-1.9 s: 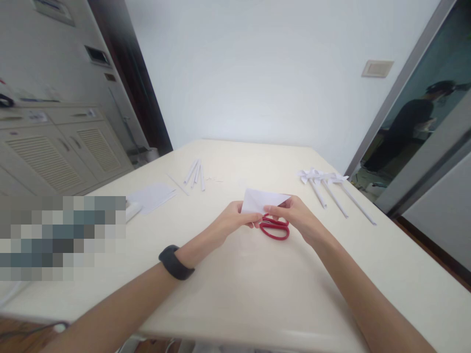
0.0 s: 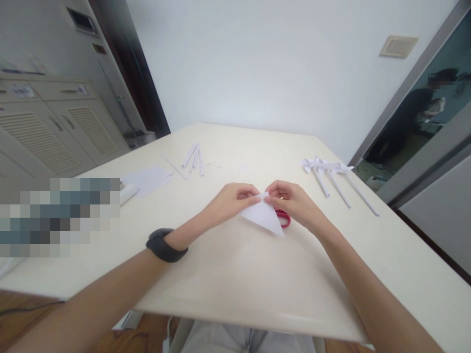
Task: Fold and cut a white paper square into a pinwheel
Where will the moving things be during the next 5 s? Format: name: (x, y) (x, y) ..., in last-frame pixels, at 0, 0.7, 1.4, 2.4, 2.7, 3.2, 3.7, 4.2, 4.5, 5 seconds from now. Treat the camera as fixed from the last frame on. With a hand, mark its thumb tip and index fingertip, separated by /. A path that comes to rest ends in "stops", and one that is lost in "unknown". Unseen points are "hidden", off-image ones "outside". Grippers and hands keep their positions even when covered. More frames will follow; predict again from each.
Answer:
folded white paper triangle: (263, 214) (263, 196) (256, 193) (255, 181) (254, 180) (255, 179) (251, 182) stops
left hand: (262, 197)/(263, 203) (253, 182)/(254, 176) (261, 186)/(262, 184) (257, 179)/(261, 172) (258, 180)/(261, 172) (257, 179)/(260, 167) (259, 182)/(260, 175) stops
right hand: (270, 198)/(267, 199) (273, 184)/(276, 186) (272, 182)/(274, 186) (272, 182)/(274, 191) (270, 184)/(273, 193) (271, 182)/(275, 192) (268, 185)/(269, 190) (271, 184)/(271, 194) (271, 184)/(270, 194) (276, 181)/(276, 192)

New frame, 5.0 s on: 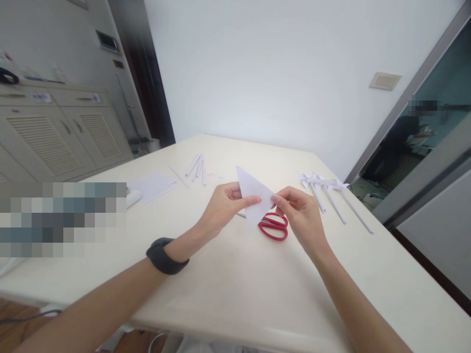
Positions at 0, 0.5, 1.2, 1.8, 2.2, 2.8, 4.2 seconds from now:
folded white paper triangle: (254, 196) (258, 196) (262, 198) (272, 192) (271, 190) (271, 191) (262, 197)
left hand: (262, 198)/(263, 190) (259, 198)/(260, 193) (263, 208)/(263, 200) (267, 209)/(266, 206) (267, 211)/(267, 205) (269, 220)/(267, 213) (258, 199)/(258, 193)
right hand: (276, 196)/(275, 207) (278, 195)/(278, 205) (279, 195)/(282, 204) (288, 188)/(289, 198) (290, 188)/(290, 197) (289, 187)/(290, 197) (280, 194)/(281, 203)

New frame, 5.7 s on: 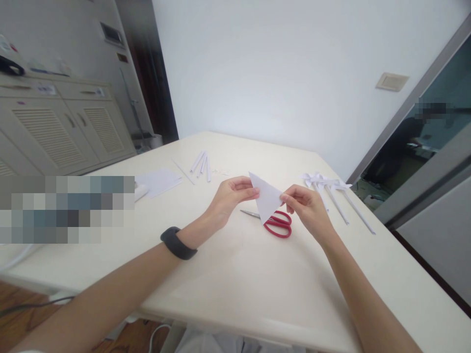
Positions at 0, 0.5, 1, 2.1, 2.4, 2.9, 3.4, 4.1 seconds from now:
folded white paper triangle: (266, 196) (266, 197) (266, 198) (263, 199) (261, 207) (262, 190) (273, 189) (262, 194)
left hand: (260, 191)/(261, 184) (258, 187)/(255, 189) (260, 188)/(261, 183) (249, 173)/(261, 187) (267, 199)/(268, 205) (262, 190)/(257, 189) (266, 214)/(268, 204) (266, 199)/(270, 193)
right hand: (282, 196)/(283, 204) (284, 195)/(283, 203) (284, 197)/(283, 204) (291, 198)/(285, 203) (290, 205)/(280, 208) (287, 189)/(278, 201) (291, 189)/(290, 200) (276, 200)/(276, 199)

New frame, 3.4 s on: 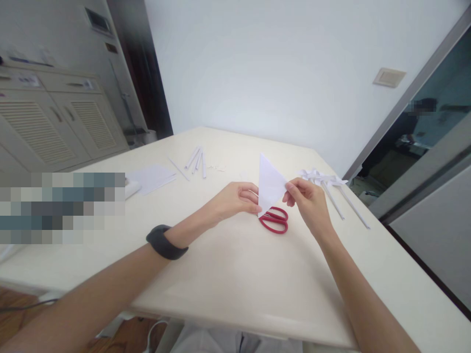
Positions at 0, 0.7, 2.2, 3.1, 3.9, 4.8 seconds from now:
folded white paper triangle: (269, 184) (259, 189) (254, 213) (258, 203) (249, 191) (232, 198)
red-handled scissors: (269, 218) (269, 218) (269, 218) (269, 218) (269, 218) (292, 217)
left hand: (263, 210)/(264, 200) (262, 195)/(267, 189) (259, 185)/(258, 189) (265, 196)/(266, 189) (259, 193)/(265, 185) (243, 195)/(242, 193)
right hand: (288, 185)/(287, 196) (273, 196)/(273, 195) (270, 203)/(271, 210) (273, 195)/(274, 203) (276, 223)/(279, 222) (298, 204)/(277, 226)

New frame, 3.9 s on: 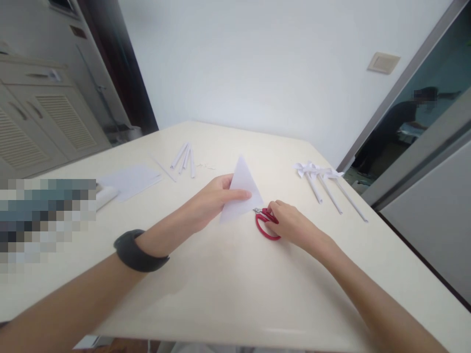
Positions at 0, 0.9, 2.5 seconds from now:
folded white paper triangle: (241, 193) (222, 201) (230, 224)
red-handled scissors: (265, 219) (282, 210) (266, 237)
left hand: (253, 195)/(258, 184) (234, 198)/(234, 195) (246, 219)/(252, 222)
right hand: (273, 224)/(276, 222) (296, 204)/(274, 230) (266, 242)/(263, 253)

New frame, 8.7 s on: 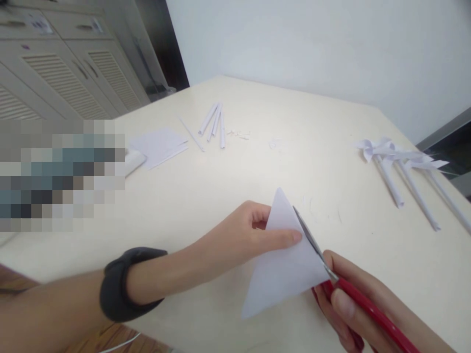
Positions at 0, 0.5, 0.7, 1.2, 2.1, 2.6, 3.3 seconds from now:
folded white paper triangle: (283, 261) (285, 265) (286, 270) (287, 277) (285, 278) (286, 289) (288, 290)
red-handled scissors: hidden (361, 309) (358, 307) (346, 295) (354, 317) stops
left hand: (304, 236)/(309, 245) (311, 239)/(308, 245) (311, 242)/(306, 249) (312, 246)/(311, 262) (314, 250)/(310, 263) (315, 257)/(311, 264) (316, 256)/(316, 272)

